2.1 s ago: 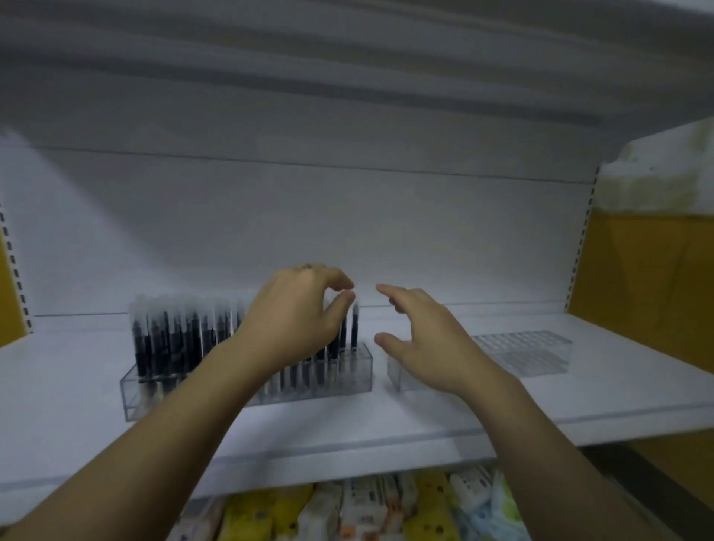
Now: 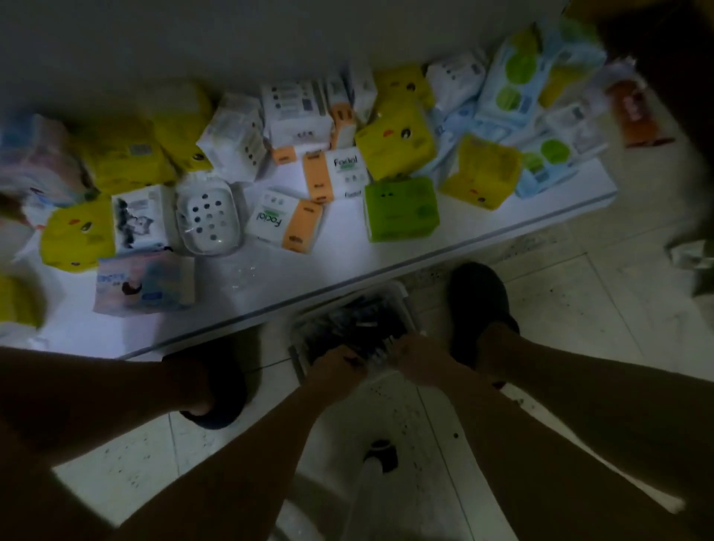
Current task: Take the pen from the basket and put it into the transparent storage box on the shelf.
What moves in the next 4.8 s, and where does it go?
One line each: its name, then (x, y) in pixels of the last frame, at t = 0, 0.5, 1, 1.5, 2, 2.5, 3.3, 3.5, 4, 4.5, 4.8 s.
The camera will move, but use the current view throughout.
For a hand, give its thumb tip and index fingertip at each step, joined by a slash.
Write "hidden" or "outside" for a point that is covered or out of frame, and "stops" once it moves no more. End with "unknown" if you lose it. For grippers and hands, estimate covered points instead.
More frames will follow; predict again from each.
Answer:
black pen with translucent cap: hidden hidden hidden hidden (344, 261) (404, 252) hidden hidden hidden hidden hidden
black pen with translucent cap and beige end: hidden hidden hidden hidden (424, 238) (522, 45) hidden hidden hidden hidden hidden
left hand: (364, 366)/(358, 359) (386, 346)/(379, 345) (359, 348)/(355, 348) (346, 325)/(360, 323) (357, 255)/(366, 263) unknown

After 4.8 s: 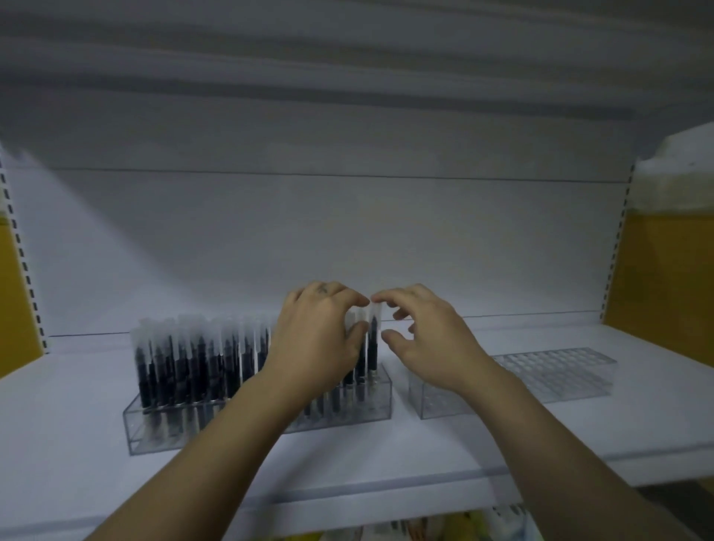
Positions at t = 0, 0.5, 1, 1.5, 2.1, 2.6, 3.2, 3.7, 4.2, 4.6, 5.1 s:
left hand: (368, 314)/(370, 290) (363, 340)/(362, 303) (397, 409)/(393, 354) outside outside outside outside outside outside outside outside
right hand: (382, 326)/(369, 293) (383, 322)/(375, 297) (423, 415)/(412, 361) outside outside outside outside outside outside outside outside

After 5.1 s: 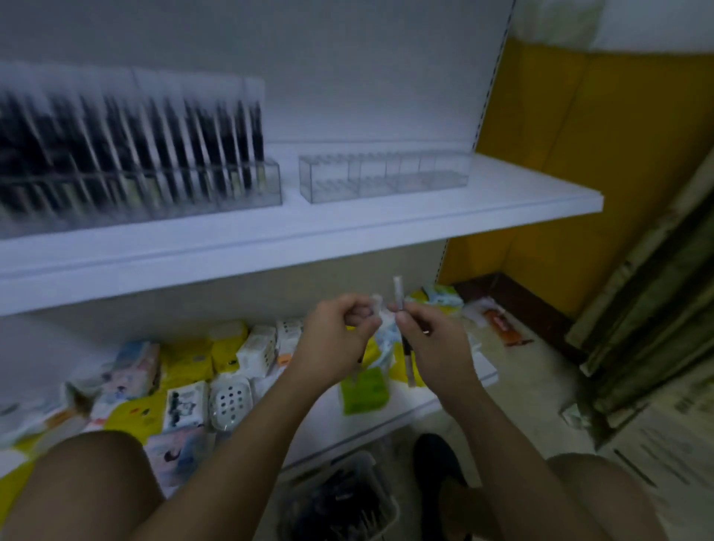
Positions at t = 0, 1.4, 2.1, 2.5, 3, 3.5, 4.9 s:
black pen with translucent cap and beige end: (369, 326) (236, 132) (234, 156) stops
black pen with translucent cap and beige end: (404, 331) (256, 139) (250, 155) stops
left hand: (375, 317)/(375, 300) (246, 48)/(232, 11) (252, 98)/(241, 62) (314, 230)/(304, 200) (347, 407)/(331, 387) (346, 524)/(341, 526) (327, 502)/(328, 503)
right hand: (399, 314)/(390, 313) (253, 79)/(255, 27) (277, 117)/(266, 45) (343, 233)/(336, 190) (363, 405)/(356, 381) (370, 500)/(371, 501) (357, 530)/(363, 533)

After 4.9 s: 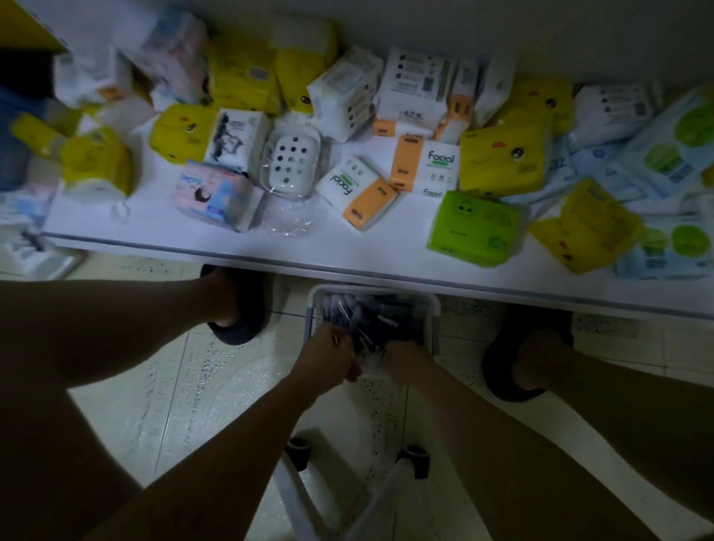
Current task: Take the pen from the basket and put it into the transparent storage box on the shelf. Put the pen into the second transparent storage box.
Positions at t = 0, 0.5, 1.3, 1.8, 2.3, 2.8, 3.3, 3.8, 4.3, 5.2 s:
black pen with translucent cap: hidden hidden hidden (367, 246) (440, 194) hidden hidden hidden hidden hidden
black pen with translucent cap: hidden hidden hidden (460, 263) outside hidden hidden hidden hidden hidden
left hand: (348, 337)/(350, 338) (341, 355)/(347, 346) (347, 342)/(356, 345) (348, 273)/(369, 287) unknown
right hand: (382, 362)/(388, 363) (392, 363)/(392, 362) (398, 335)/(413, 355) (488, 331)/(476, 317) unknown

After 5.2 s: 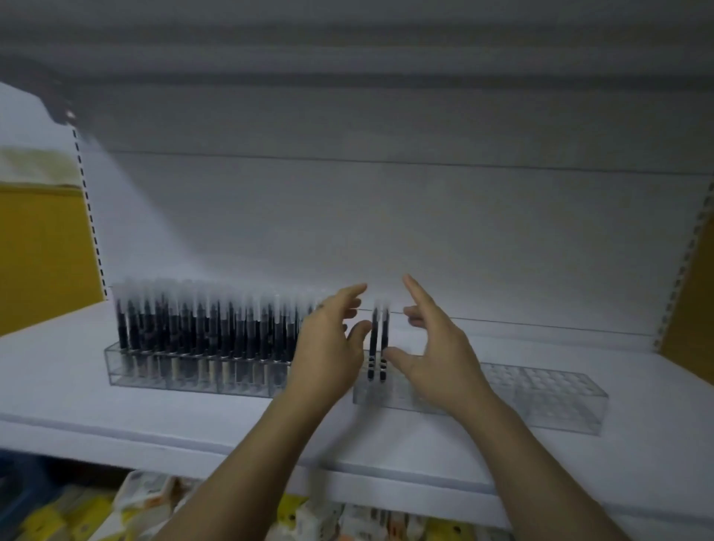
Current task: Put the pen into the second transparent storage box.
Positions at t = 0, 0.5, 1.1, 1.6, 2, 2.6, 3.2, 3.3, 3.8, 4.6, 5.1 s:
left hand: (366, 319)/(364, 279) (371, 462)/(370, 434) outside outside outside outside outside outside outside outside outside/(421, 523)
right hand: (382, 349)/(408, 272) (399, 505)/(404, 455) outside outside outside outside outside outside outside outside (433, 524)/outside

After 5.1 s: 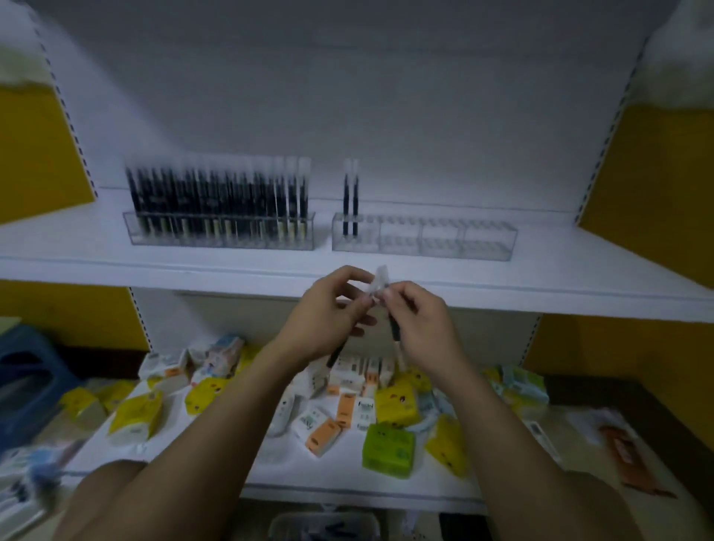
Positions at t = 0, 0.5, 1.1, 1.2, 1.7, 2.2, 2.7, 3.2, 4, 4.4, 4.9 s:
black pen with translucent cap: (354, 326) (350, 229) (345, 182) (345, 186) (346, 202) (346, 201) (346, 208) (345, 211) (345, 211) (345, 211) hidden
black pen with translucent cap and beige end: (394, 323) (385, 236) (368, 187) (367, 185) (357, 207) (358, 209) (357, 211) (357, 211) (357, 211) (357, 211) hidden
left hand: (373, 293)/(377, 285) (361, 193)/(365, 161) (344, 149)/(343, 126) (344, 155)/(345, 133) (343, 166)/(348, 147) (341, 164)/(346, 149) (344, 172)/(349, 157) (342, 193)/(338, 152) (347, 364)/(346, 337) (332, 441)/(328, 418) outside
right hand: (385, 288)/(376, 303) (380, 193)/(388, 166) (369, 149)/(376, 122) (367, 150)/(373, 123) (361, 188)/(351, 156) (365, 206)/(355, 153) (366, 205)/(358, 150) (362, 208)/(386, 145) (365, 371)/(367, 343) (347, 452)/(350, 427) outside

